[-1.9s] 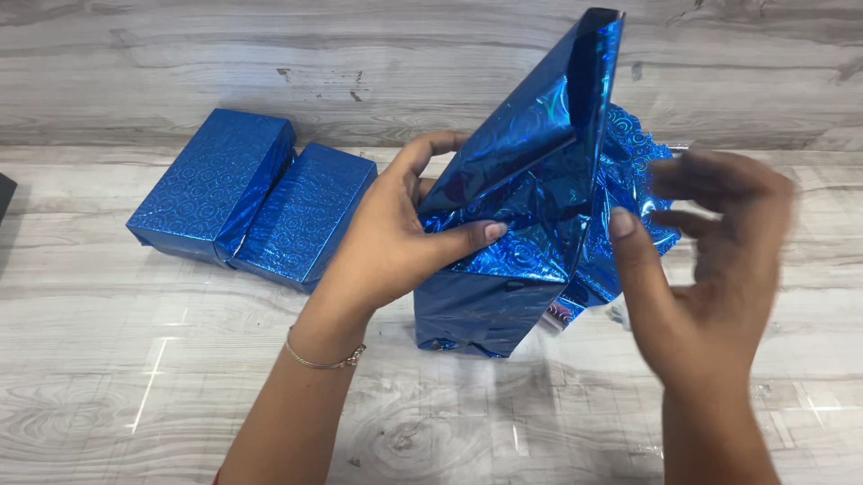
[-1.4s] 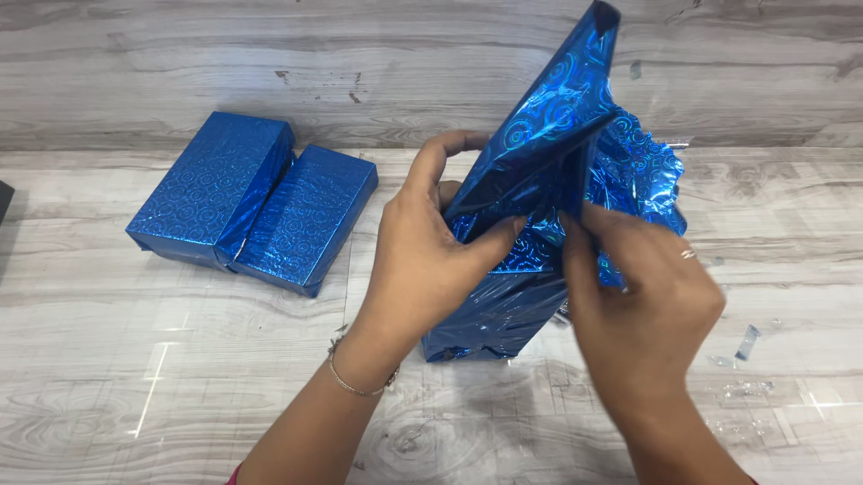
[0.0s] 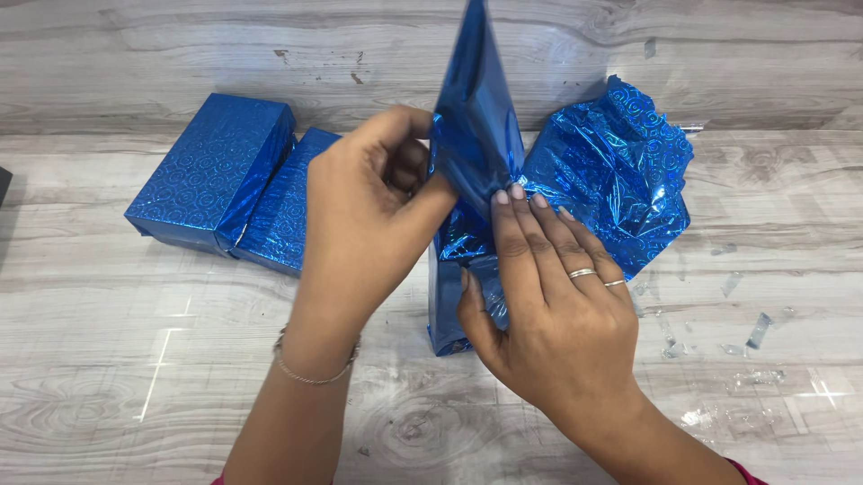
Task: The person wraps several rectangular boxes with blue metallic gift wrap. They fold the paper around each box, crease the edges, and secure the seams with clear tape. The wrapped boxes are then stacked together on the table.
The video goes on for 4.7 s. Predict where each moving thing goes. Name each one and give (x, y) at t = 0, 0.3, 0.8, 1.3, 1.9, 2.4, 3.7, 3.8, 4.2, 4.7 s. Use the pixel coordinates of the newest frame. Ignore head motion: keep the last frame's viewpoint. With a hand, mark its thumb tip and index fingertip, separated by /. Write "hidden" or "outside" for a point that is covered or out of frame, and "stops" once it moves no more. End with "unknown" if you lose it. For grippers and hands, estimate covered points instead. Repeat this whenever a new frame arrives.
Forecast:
small box in blue metallic wrap: (475, 263) (477, 262) (477, 275) (467, 278) (470, 264) (476, 255) (479, 264) (481, 264) (486, 261) (495, 263)
left hand: (461, 167)/(450, 141) (428, 100)/(420, 103) (499, 178)/(456, 188) (501, 169)/(508, 196) (497, 199)/(501, 205) (531, 66)/(530, 52) (431, 71)/(386, 50) (443, 108)/(384, 50) (491, 282)/(466, 182) (471, 203)/(446, 173)
right hand: (474, 265)/(505, 200) (468, 268)/(500, 203) (458, 275)/(496, 216) (466, 289)/(487, 229) (468, 279)/(494, 220) (469, 281)/(490, 215) (510, 264)/(502, 208) (507, 262)/(499, 205) (512, 264)/(518, 227) (567, 201)/(568, 188)

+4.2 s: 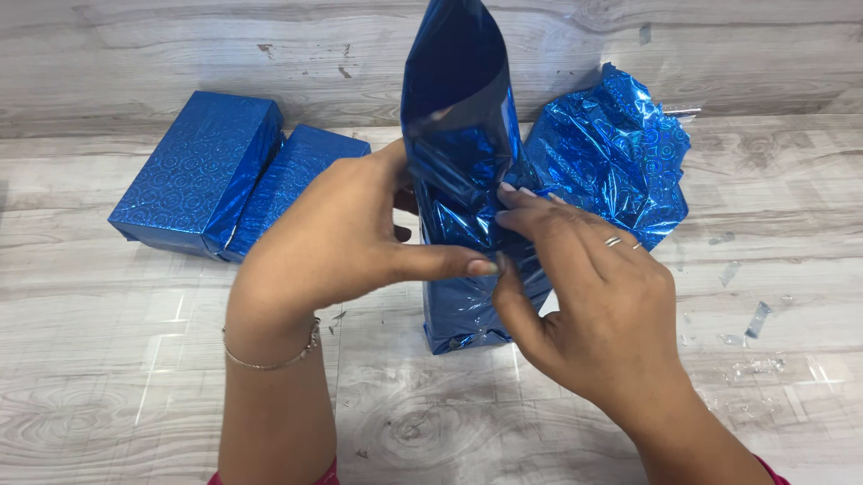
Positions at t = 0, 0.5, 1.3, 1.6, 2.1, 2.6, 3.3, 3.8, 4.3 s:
left hand: (484, 277)/(457, 176) (463, 197)/(437, 168) (456, 159)/(446, 148) (431, 71)/(427, 64) (492, 237)/(457, 152) (476, 232)/(456, 180) (450, 158)/(410, 137) (441, 151)/(455, 136) (447, 108)/(453, 115)
right hand: (505, 259)/(511, 221) (560, 193)/(560, 180) (500, 255)/(507, 224) (491, 256)/(491, 213) (497, 267)/(501, 216) (521, 169)/(532, 167) (500, 209)/(507, 153) (495, 212)/(500, 151) (496, 212)/(498, 152)

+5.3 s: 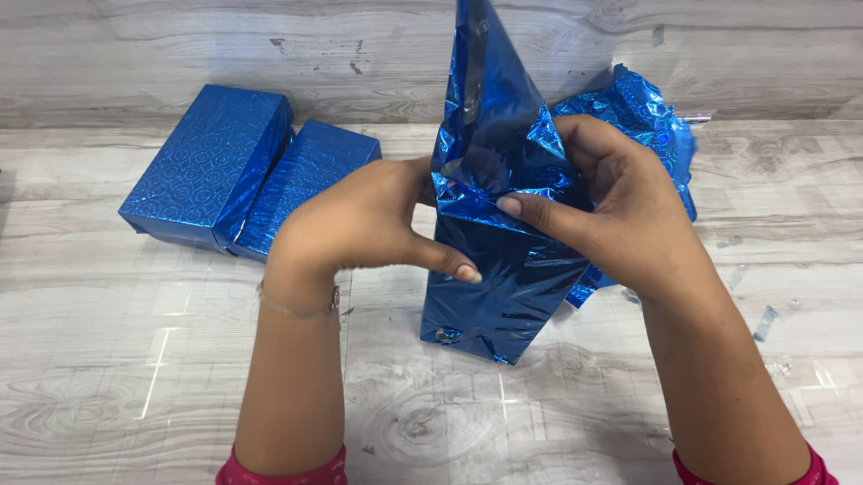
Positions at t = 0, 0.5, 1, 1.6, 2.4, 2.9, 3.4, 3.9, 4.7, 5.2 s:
small box in blue metallic wrap: (502, 253) (524, 266) (447, 251) (432, 247) (430, 253) stops
left hand: (466, 282)/(474, 195) (512, 247)/(532, 204) (520, 309)/(554, 270) (472, 330)/(488, 318) (485, 354)/(487, 346) (485, 306)/(493, 282) (483, 322)/(492, 262) (480, 322)/(498, 264) (497, 314)/(505, 283) (484, 327)/(510, 293)
right hand: (507, 205)/(517, 139) (586, 213)/(587, 201) (527, 331)/(526, 317) (565, 313)/(560, 297) (518, 320)/(530, 306) (516, 323)/(521, 323) (513, 335)/(523, 328) (500, 332)/(496, 323) (496, 365)/(490, 335) (502, 388)/(496, 349)

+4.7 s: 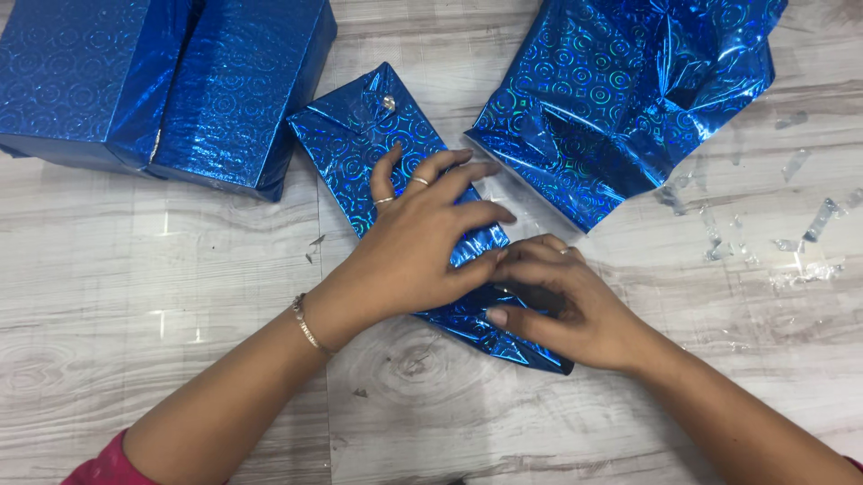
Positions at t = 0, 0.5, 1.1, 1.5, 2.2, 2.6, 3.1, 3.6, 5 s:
small box in blue metallic wrap: (402, 182) (400, 181) (401, 183) (402, 184) (402, 185) (402, 184) (402, 181) (397, 182) (507, 191)
left hand: (497, 262)/(507, 221) (480, 276)/(513, 233) (481, 280)/(510, 234) (480, 280)/(513, 233) (483, 279)/(504, 239) (470, 289)/(511, 236) (481, 284)/(513, 236) (480, 275)/(504, 240) (443, 130)/(458, 79)
right hand: (495, 324)/(488, 285) (504, 356)/(497, 310) (472, 369)/(471, 324) (462, 387)/(469, 373) (498, 308)/(501, 292) (498, 287)/(507, 271) (537, 240)/(551, 227) (515, 305)/(526, 305) (630, 184)/outside

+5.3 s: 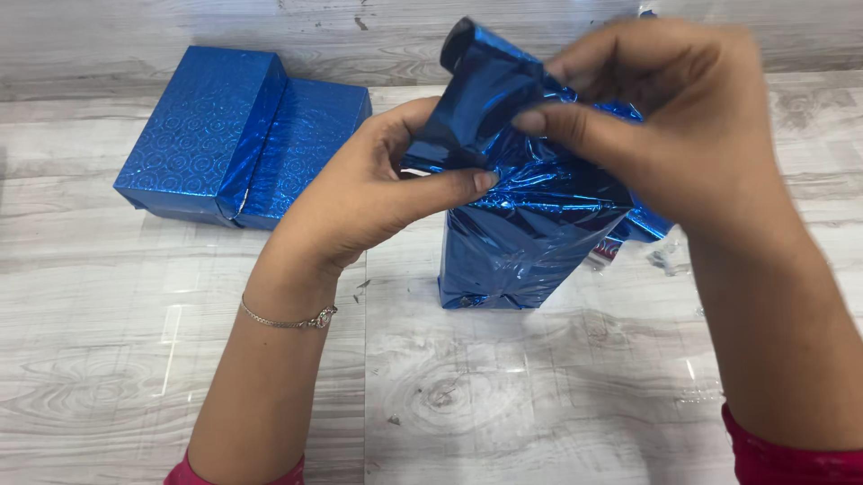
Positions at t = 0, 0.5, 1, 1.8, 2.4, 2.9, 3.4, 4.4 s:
small box in blue metallic wrap: (523, 222) (522, 227) (515, 225) (512, 218) (523, 218) (515, 222) (513, 227) (493, 213)
left hand: (481, 187)/(492, 141) (490, 189)/(502, 140) (482, 179)/(470, 129) (449, 125)/(451, 83) (508, 195)/(518, 153) (452, 139)/(467, 40) (498, 209)/(511, 147) (464, 186)/(462, 134)
right hand: (532, 123)/(547, 95) (506, 125)/(513, 30) (521, 169)/(535, 93) (533, 169)/(542, 142) (563, 115)/(572, 68) (528, 162)/(551, 101) (537, 164)/(551, 131) (524, 186)/(495, 167)

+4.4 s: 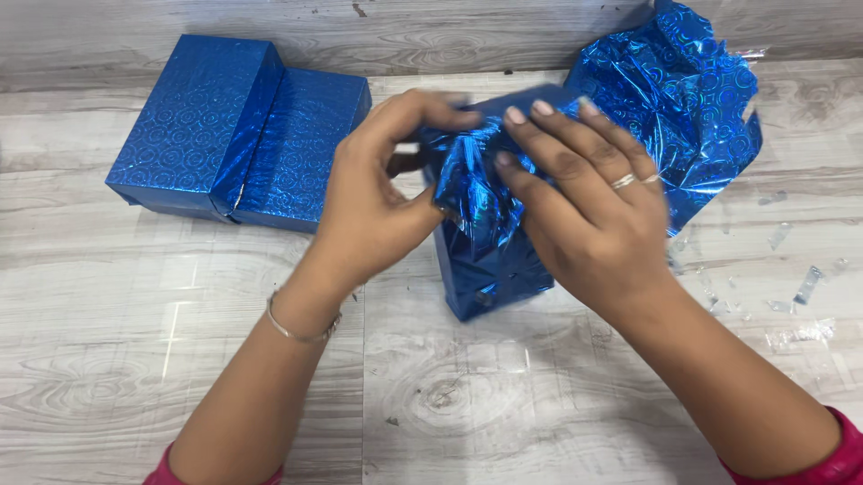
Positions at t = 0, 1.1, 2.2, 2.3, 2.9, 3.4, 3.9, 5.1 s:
small box in blue metallic wrap: (496, 209) (442, 272) (427, 254) (427, 255) (426, 254) (440, 255) (511, 300) (544, 297)
left hand: (466, 180)/(465, 125) (395, 293)/(376, 249) (461, 296)/(443, 289) (461, 292)/(445, 286) (460, 280)/(447, 274) (463, 286)/(416, 161) (535, 326)/(491, 210) (557, 318)/(522, 212)
right hand: (530, 181)/(499, 161) (497, 284)/(472, 250) (489, 302)/(486, 279) (492, 296)/(485, 271) (470, 296)/(476, 279) (475, 278)/(483, 268) (545, 311)/(555, 302) (774, 298)/(792, 295)

